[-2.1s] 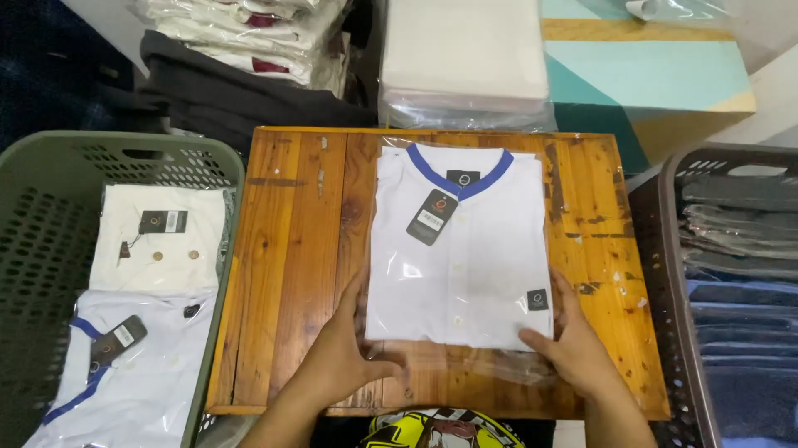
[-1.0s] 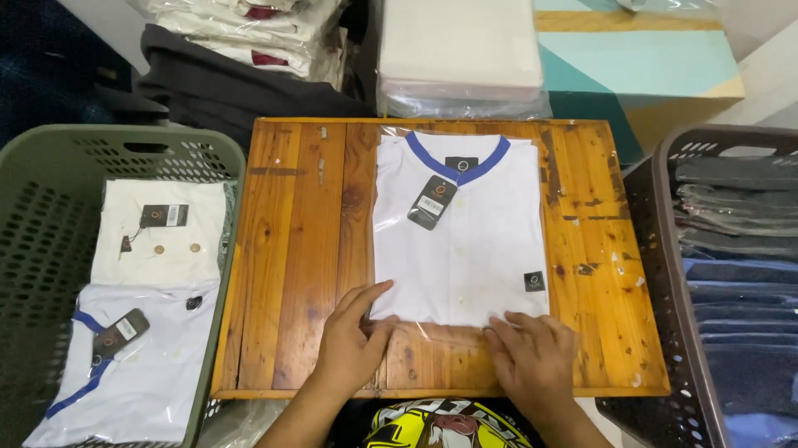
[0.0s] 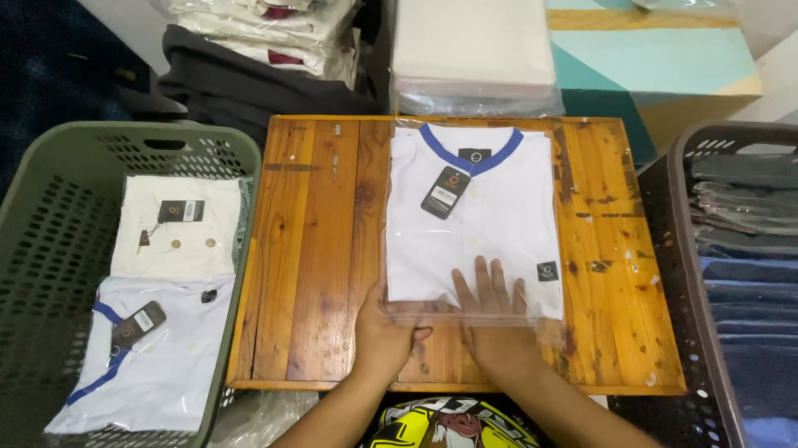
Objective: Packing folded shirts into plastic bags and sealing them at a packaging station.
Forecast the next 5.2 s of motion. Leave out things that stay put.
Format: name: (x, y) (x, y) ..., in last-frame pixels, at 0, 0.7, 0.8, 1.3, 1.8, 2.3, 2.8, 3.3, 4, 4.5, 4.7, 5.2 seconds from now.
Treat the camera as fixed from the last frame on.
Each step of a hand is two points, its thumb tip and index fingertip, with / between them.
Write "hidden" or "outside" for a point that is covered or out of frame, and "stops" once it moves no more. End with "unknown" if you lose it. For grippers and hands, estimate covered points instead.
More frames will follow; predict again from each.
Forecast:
white blue-collared shirt in clear plastic bag: (474, 224) (474, 210) (473, 209) (474, 209) (474, 207) (475, 202) (474, 203) (481, 222) (483, 223) (475, 218) (473, 220) (457, 228)
left hand: (420, 309)/(378, 276) (447, 291)/(459, 287) (446, 292)/(459, 300) (450, 295)/(461, 304) (455, 318)/(473, 309) (419, 280)/(422, 251) (395, 264)/(391, 232) (411, 251)/(389, 240) (410, 163)/(400, 156) (404, 159)/(372, 124) (447, 192)/(435, 144) (403, 205)/(395, 177)
right hand: (462, 312)/(455, 273) (470, 290)/(454, 259) (460, 300)/(445, 267) (473, 304)/(445, 267) (472, 304)/(446, 261) (494, 377)/(484, 331) (558, 274)/(569, 242) (578, 284)/(578, 247) (560, 257)/(572, 245) (555, 267)/(568, 243) (549, 258)/(582, 233) (495, 364)/(484, 275)

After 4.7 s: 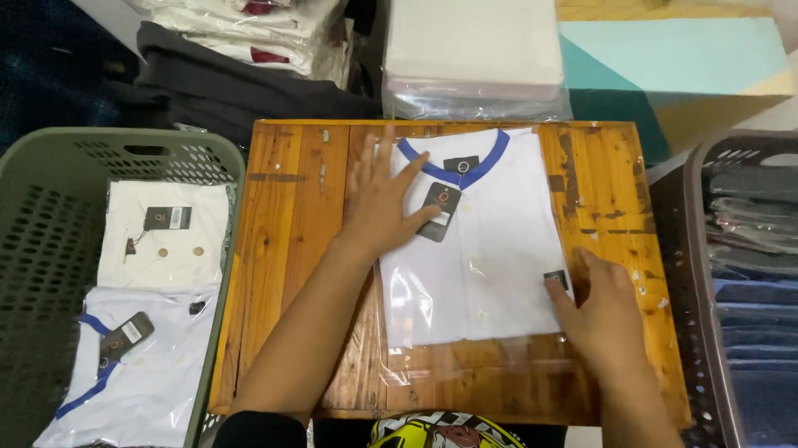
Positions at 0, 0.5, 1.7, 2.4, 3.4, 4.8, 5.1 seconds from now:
white blue-collared shirt in clear plastic bag: (469, 238) (451, 246) (456, 255) (452, 256) (455, 280) (459, 302) (457, 300)
left hand: (440, 209)/(428, 155) (392, 224)/(385, 191) (354, 219)/(368, 217) (363, 239)/(319, 156) (374, 266)/(356, 257) (360, 359)/(361, 306) (411, 256)/(406, 224)
right hand: (549, 281)/(587, 252) (489, 391)/(480, 296) (503, 328)/(488, 299) (554, 317)/(570, 285) (560, 220)/(554, 221) (501, 170)/(497, 164) (476, 196)/(485, 174)

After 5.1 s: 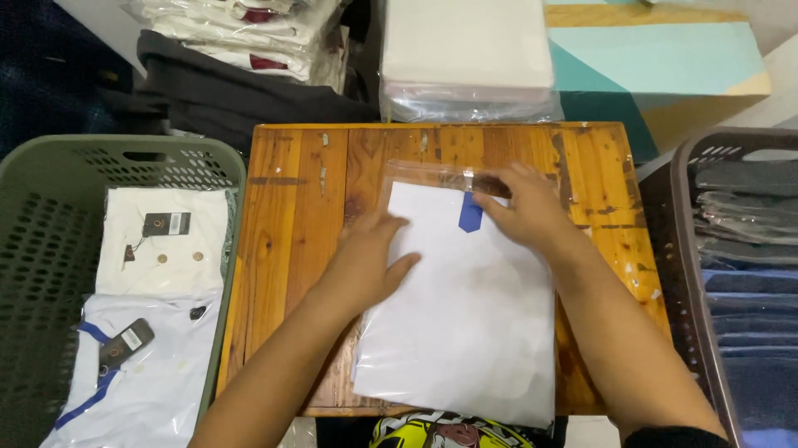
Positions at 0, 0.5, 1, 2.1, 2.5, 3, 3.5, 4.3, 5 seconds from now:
thin clear adhesive backing strip: hidden hidden hidden (469, 180) (469, 180) (469, 180) (469, 180) (469, 180) (416, 154)
left hand: (414, 256)/(408, 226) (449, 202)/(450, 194) (442, 195)/(441, 190) (390, 171)/(392, 168) (379, 174)/(388, 167) (384, 181)/(394, 169) (388, 175)/(396, 165) (386, 179)/(397, 171) (385, 170)/(391, 163)
right hand: (475, 198)/(483, 177) (468, 209)/(471, 194) (462, 202)/(461, 193) (432, 174)/(429, 164) (390, 171)/(389, 161) (391, 164)/(392, 166) (399, 164)/(394, 161) (395, 165)/(395, 165) (423, 140)/(420, 140)

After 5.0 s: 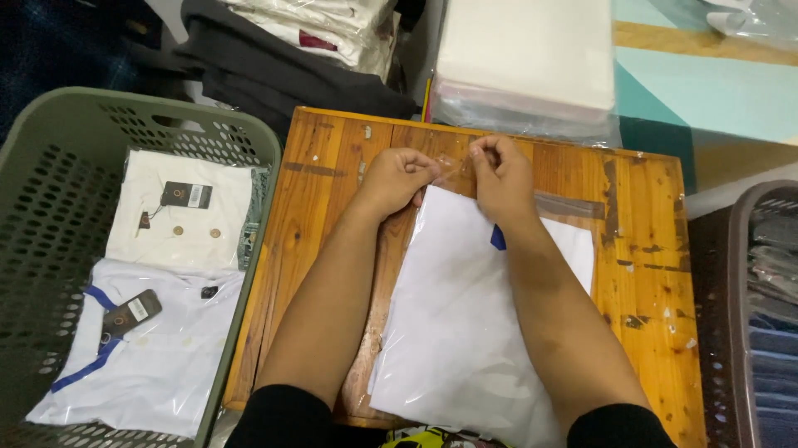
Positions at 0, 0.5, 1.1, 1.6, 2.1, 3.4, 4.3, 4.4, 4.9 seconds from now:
white blue-collared shirt in clear plastic bag: (484, 314) (484, 309) (488, 301) (484, 293) (483, 290) (488, 292) (484, 299) (483, 299) (481, 307)
thin clear adhesive backing strip: (466, 163) (509, 155) (587, 189) (641, 180) (703, 155) (688, 150) stops
left hand: (431, 175)/(437, 168) (430, 166)/(433, 161) (421, 157)/(425, 162) (413, 150)/(410, 154) (411, 147)/(412, 155) (511, 204)/(517, 183) (519, 206)/(516, 191) (510, 194)/(510, 186) (499, 201)/(502, 197)
right hand: (475, 148)/(472, 148) (559, 125)/(550, 126) (617, 200)/(635, 182) (702, 182)/(688, 189) (665, 178)/(661, 185) (568, 171)/(570, 159) (572, 180)/(573, 178) (570, 179)/(572, 175) (567, 181)/(566, 169)

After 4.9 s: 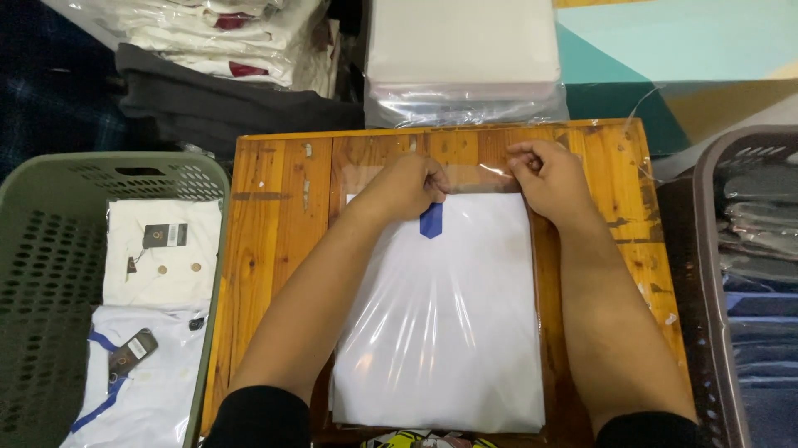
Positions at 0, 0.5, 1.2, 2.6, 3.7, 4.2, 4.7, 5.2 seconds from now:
left hand: (441, 197)/(445, 192) (441, 186)/(442, 164) (443, 197)/(448, 189) (426, 193)/(439, 164) (368, 200)/(378, 190) (344, 201)/(345, 182) (343, 199)/(346, 183) (348, 201)/(358, 190)
right hand: (512, 164)/(510, 152) (520, 163)/(517, 148) (473, 197)/(471, 158) (448, 199)/(444, 167) (441, 199)/(444, 194) stops

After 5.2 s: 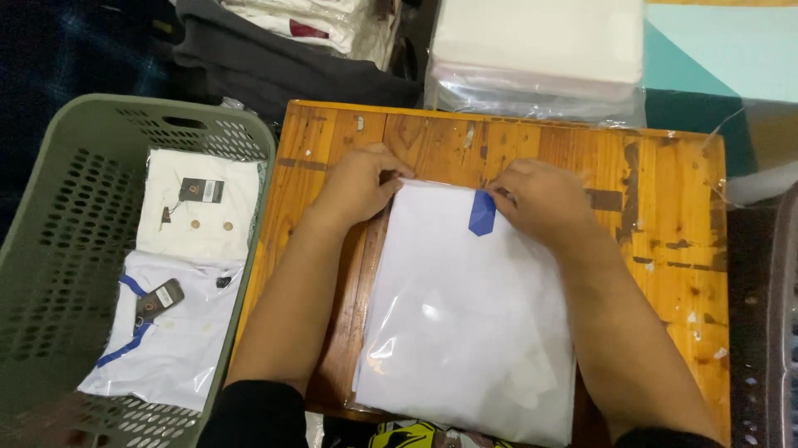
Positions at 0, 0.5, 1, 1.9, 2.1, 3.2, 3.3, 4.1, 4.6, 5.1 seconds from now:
left hand: (398, 183)/(409, 173) (476, 203)/(476, 194) (472, 198)/(481, 197) (479, 196)/(482, 197) (483, 194)/(486, 198) (460, 195)/(482, 201) (458, 196)/(482, 200) (472, 184)/(481, 188) (480, 185)/(488, 184) (477, 189)/(487, 191)
right hand: (496, 194)/(497, 192) (494, 196)/(501, 195) (498, 198)/(499, 194) (497, 199)/(501, 193) (495, 198)/(504, 194) (590, 190)/(582, 178) (590, 191)/(583, 170) (553, 202)/(555, 183) (548, 183)/(547, 165) (567, 203)/(568, 184)

